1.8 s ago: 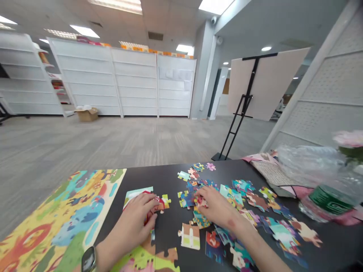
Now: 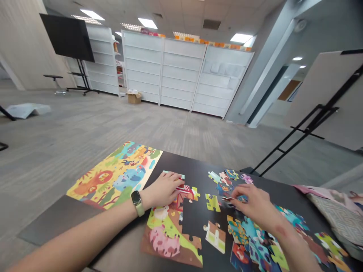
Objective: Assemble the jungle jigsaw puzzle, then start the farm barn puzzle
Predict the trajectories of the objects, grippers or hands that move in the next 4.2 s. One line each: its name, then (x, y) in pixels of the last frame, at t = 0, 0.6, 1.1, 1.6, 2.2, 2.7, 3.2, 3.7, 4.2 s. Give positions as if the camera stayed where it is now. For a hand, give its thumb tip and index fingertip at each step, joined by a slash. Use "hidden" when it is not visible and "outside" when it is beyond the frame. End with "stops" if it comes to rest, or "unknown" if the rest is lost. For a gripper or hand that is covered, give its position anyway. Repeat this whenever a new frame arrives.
red barn puzzle piece: (228, 200) (190, 203) (189, 208) stops
dark blue puzzle piece with red creature: (240, 256) (240, 256) (240, 256) (240, 256) (240, 256) (244, 262) (248, 267) outside outside
left hand: (181, 190)/(186, 185) (184, 196)/(185, 186) (183, 203)/(186, 186) (182, 201)/(185, 205) (183, 198)/(184, 203) (187, 204)/(184, 204) (187, 205)/(185, 204) (186, 206)/(183, 203) (180, 205)/(180, 199)
right hand: (233, 198)/(232, 201) (194, 194)/(190, 196) (192, 233)/(189, 212) (190, 241)/(193, 211) (237, 252)/(232, 239) (248, 257)/(243, 246) (260, 258)/(251, 256) outside outside

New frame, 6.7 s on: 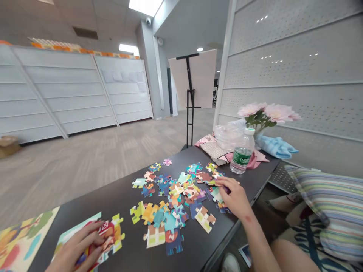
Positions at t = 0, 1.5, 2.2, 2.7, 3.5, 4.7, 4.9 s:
orange puzzle piece: (150, 213) (150, 225) (160, 206) hidden hidden hidden hidden
teal and navy puzzle piece: (160, 218) hidden (165, 223) (163, 227) (160, 233) (162, 242) (164, 237)
left hand: (104, 245)/(103, 243) (101, 247)/(105, 247) (102, 247)/(105, 248) (102, 247)/(108, 243) (100, 248)/(107, 243) (101, 248)/(111, 236) (99, 248)/(109, 239)
right hand: (221, 184)/(216, 183) (157, 234)/(148, 234) (165, 225)/(161, 219) (163, 219)/(157, 205) (174, 229)/(157, 229) (181, 225)/(178, 217) (166, 246)/(163, 234)

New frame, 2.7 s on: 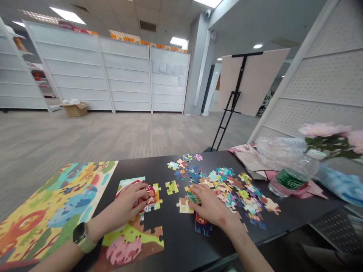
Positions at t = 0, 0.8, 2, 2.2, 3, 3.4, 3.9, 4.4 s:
brown and green puzzle piece with white fence: (185, 206) (185, 206) (185, 206) (185, 206) (177, 227) (188, 213) (190, 215) (191, 217)
teal and navy puzzle piece: (194, 209) (191, 213) (192, 220) (192, 218) hidden hidden hidden hidden
left hand: (148, 201)/(150, 200) (147, 201)/(150, 200) (146, 201)/(152, 197) (145, 201)/(150, 198) (145, 201)/(150, 199) (145, 201)/(152, 198) (147, 203)/(146, 207) (147, 203)/(148, 205)
right hand: (193, 203)/(188, 190) (203, 216)/(188, 209) (212, 215)/(209, 208) (193, 225)/(192, 215) (178, 234)/(174, 220) (189, 216)/(186, 205) (186, 197)/(170, 189) (173, 193)/(174, 184)

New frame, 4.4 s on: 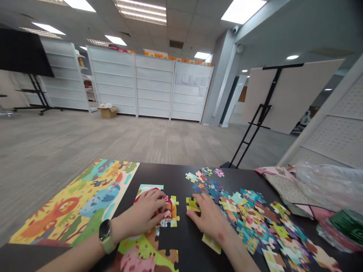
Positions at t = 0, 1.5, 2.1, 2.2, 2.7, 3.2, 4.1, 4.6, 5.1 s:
lime green puzzle piece: (192, 204) (180, 202) (181, 197) (180, 198) (191, 207) stops
left hand: (165, 214)/(166, 216) (167, 213)/(162, 216) (166, 226)/(163, 222) stops
right hand: (192, 209)/(192, 198) (185, 210)/(177, 201) (182, 205)/(180, 197) (182, 205)/(180, 197) (200, 211)/(195, 203) (199, 215)/(200, 200) (241, 238)/(232, 241) (252, 239)/(245, 239) (260, 241)/(259, 223)

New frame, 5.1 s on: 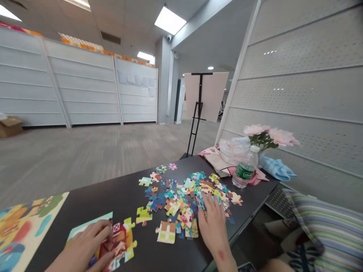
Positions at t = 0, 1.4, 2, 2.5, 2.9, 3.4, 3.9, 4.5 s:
brown and green puzzle piece with white fence: (166, 232) (166, 232) (166, 232) (164, 232) (161, 245) (161, 245) (161, 245) (154, 260)
puzzle piece with pink animal face: hidden (179, 220) (179, 220) (175, 224) (173, 227) (169, 231) (157, 247) (158, 248)
left hand: (112, 253)/(114, 236) (112, 253)/(113, 239) (113, 250)/(113, 242) (115, 249)/(113, 242) (114, 251)/(114, 242) (113, 251)/(113, 242) (113, 252)/(112, 244) (115, 250)/(115, 242)
right hand: (202, 209)/(201, 196) (225, 206)/(225, 208) (182, 228)/(180, 218) (170, 246)/(163, 234) (179, 231)/(176, 215) (179, 241)/(168, 239) (175, 246)/(165, 240) (158, 255)/(163, 216)

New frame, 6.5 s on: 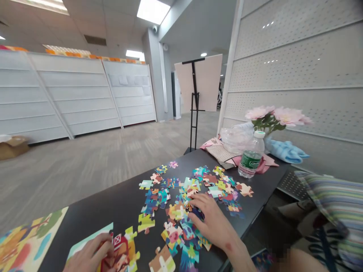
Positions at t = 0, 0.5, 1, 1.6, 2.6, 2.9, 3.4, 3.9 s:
pale blue sky puzzle piece: (188, 184) (188, 184) (178, 191) (183, 183) (119, 222) stops
dark blue and purple puzzle piece: hidden hidden hidden hidden hidden (149, 207) (153, 205) (156, 200)
right hand: (190, 214)/(187, 206) (183, 208)/(186, 191) (183, 192)/(184, 187) (188, 182)/(189, 180) (127, 216)/(129, 211) (143, 217)/(140, 211) (153, 223)/(147, 204) (159, 206)/(153, 197)

